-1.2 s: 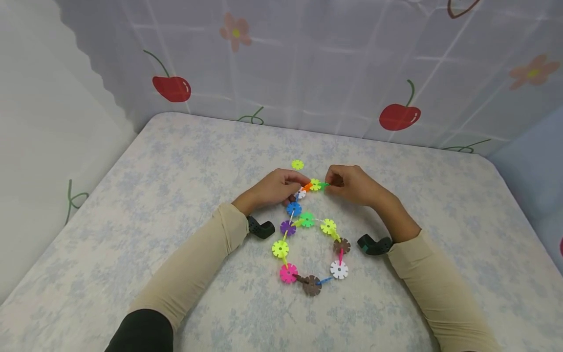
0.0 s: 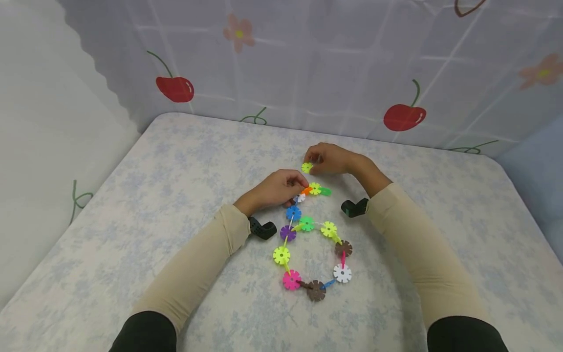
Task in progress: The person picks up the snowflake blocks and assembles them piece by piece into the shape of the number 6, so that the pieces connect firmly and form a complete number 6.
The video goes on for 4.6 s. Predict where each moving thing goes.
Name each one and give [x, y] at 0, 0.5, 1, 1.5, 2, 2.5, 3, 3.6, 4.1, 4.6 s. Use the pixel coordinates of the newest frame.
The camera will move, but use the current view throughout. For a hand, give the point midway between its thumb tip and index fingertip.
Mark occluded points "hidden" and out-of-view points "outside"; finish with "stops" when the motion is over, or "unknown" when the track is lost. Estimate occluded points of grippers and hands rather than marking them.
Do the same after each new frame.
yellow snowflake block: [307, 167] [336, 177] [340, 192] [336, 192] [332, 192] [330, 192] stops
brown snowflake block: hidden hidden hidden hidden [293, 175] [293, 175] [293, 175] [293, 176] [313, 171] [343, 190]
left hand: [308, 188] [309, 188] [309, 188] [310, 186] [310, 188] [308, 187] [295, 197] [294, 196] [295, 195] [298, 193]
right hand: [311, 169] [339, 175] [346, 190] [341, 189] [338, 191] [335, 192] [331, 176] [296, 177] [317, 167] [349, 191]

